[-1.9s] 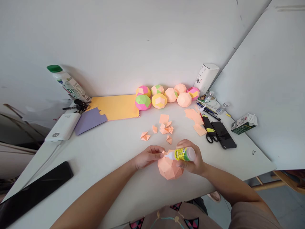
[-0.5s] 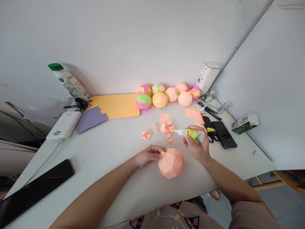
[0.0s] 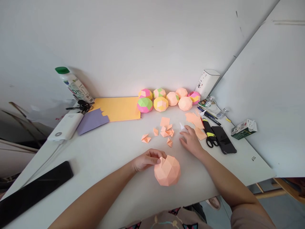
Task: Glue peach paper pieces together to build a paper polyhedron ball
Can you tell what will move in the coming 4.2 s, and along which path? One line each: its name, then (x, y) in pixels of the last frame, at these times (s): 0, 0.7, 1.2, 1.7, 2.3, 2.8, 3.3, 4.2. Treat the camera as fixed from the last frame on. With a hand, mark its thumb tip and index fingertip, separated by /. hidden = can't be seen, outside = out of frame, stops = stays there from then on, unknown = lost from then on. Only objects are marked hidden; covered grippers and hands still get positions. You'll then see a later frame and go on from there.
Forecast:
glue bottle with yellow label: (184, 130) (193, 132) stops
unfinished peach paper polyhedron ball: (167, 171) (168, 169) (168, 171) (167, 160) (167, 152) (164, 147) (167, 159) (167, 170)
left hand: (161, 162)/(160, 164) (162, 160)/(162, 162) (164, 162)/(163, 165) (164, 163)/(165, 167) (166, 161)/(169, 162) (165, 157)/(168, 159) (168, 164)/(175, 159) (157, 162)/(162, 152)
right hand: (181, 138)/(179, 135) (169, 163)/(168, 160) (169, 166)/(172, 164) (171, 167)/(171, 165) (171, 161)/(171, 162) (173, 153)/(171, 149) (167, 160)/(167, 146) (173, 162)/(165, 156)

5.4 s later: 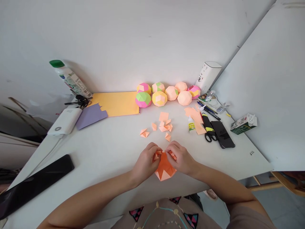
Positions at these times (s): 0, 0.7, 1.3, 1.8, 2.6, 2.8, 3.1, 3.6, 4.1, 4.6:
right hand: (169, 153)/(167, 156) (169, 152)/(168, 155) (169, 152)/(169, 155) (169, 153)/(170, 157) (169, 154)/(169, 157) (169, 153)/(169, 157) (169, 153)/(169, 157) (169, 154)/(168, 157) (168, 157)/(167, 154) (171, 158)/(167, 162)

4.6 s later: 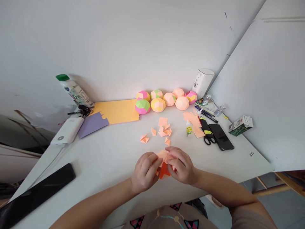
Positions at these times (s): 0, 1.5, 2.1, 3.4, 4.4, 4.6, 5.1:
unfinished peach paper polyhedron ball: (164, 164) (163, 164) (163, 164) (146, 151) (155, 148) (157, 149) (164, 146)
left hand: (157, 163)/(165, 160) (158, 162)/(165, 160) (154, 160)/(159, 162) (153, 145)/(156, 145) (156, 145)/(153, 149) (155, 144)/(152, 149) (151, 142)/(158, 143)
right hand: (171, 161)/(167, 166) (169, 160)/(167, 164) (171, 173)/(169, 160) (169, 144)/(160, 151) (167, 145)/(161, 149) (167, 148)/(160, 148) (173, 137)/(165, 142)

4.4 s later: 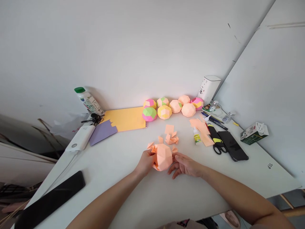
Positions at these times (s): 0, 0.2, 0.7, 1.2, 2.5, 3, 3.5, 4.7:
unfinished peach paper polyhedron ball: (162, 157) (164, 158) (171, 155) (174, 165) (173, 163) (170, 158) (170, 157) (169, 160)
left hand: (163, 154)/(160, 158) (162, 153)/(159, 158) (158, 151)/(165, 151) (171, 183)/(172, 151) (174, 180)/(166, 145) (172, 171)/(164, 146) (172, 171)/(164, 144) (172, 173)/(165, 145)
right hand: (174, 155)/(168, 158) (174, 157)/(168, 156) (181, 146)/(172, 151) (173, 155)/(172, 160) (176, 150)/(171, 158) (178, 149)/(170, 150) (177, 150)/(170, 153) (181, 150)/(178, 152)

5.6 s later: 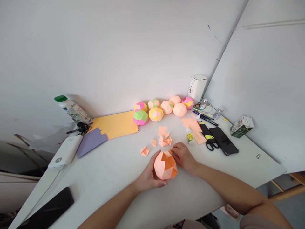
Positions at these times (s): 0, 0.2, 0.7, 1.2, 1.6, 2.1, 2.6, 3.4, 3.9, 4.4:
unfinished peach paper polyhedron ball: (165, 165) (166, 164) (164, 169) (163, 169) (161, 166) (160, 165) (160, 162) stops
small folded peach paper piece: (170, 152) (171, 151) (170, 152) (169, 152) (168, 152) (172, 149) (176, 211) (168, 200) (157, 191) (153, 175)
left hand: (166, 183)/(161, 150) (166, 186)/(161, 149) (153, 166)/(162, 152) (151, 156)/(162, 152) (147, 152)/(158, 150) (144, 152)/(153, 149) (164, 209)/(167, 196) (166, 201)/(169, 204) (154, 188)/(157, 204) (151, 172)/(152, 180)
right hand: (173, 153)/(171, 154) (174, 152)/(170, 152) (171, 154)/(171, 151) (172, 151)/(172, 153) (172, 150)/(171, 153) (174, 147)/(174, 150) (176, 201)/(180, 201) (169, 197)/(172, 199) (185, 139)/(187, 135) (191, 134)/(192, 128)

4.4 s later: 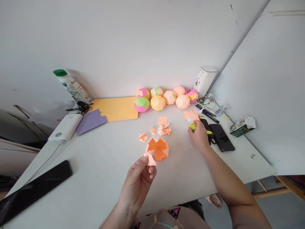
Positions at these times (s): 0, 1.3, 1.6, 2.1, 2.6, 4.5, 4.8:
glue bottle with yellow label: (193, 127) (182, 188) (181, 190) (181, 189) (180, 192) hidden (184, 185)
small folded peach paper piece: (150, 159) (155, 158) (157, 158) (157, 159) (158, 159) stops
left hand: (148, 156)/(148, 164) (154, 156)/(150, 172) (156, 157)/(152, 173) (156, 158)/(152, 173) (158, 158)/(153, 174) stops
right hand: (191, 127)/(193, 122) (174, 207)/(181, 191) (173, 208)/(181, 193) (172, 202)/(182, 191) (172, 203)/(182, 187) unknown

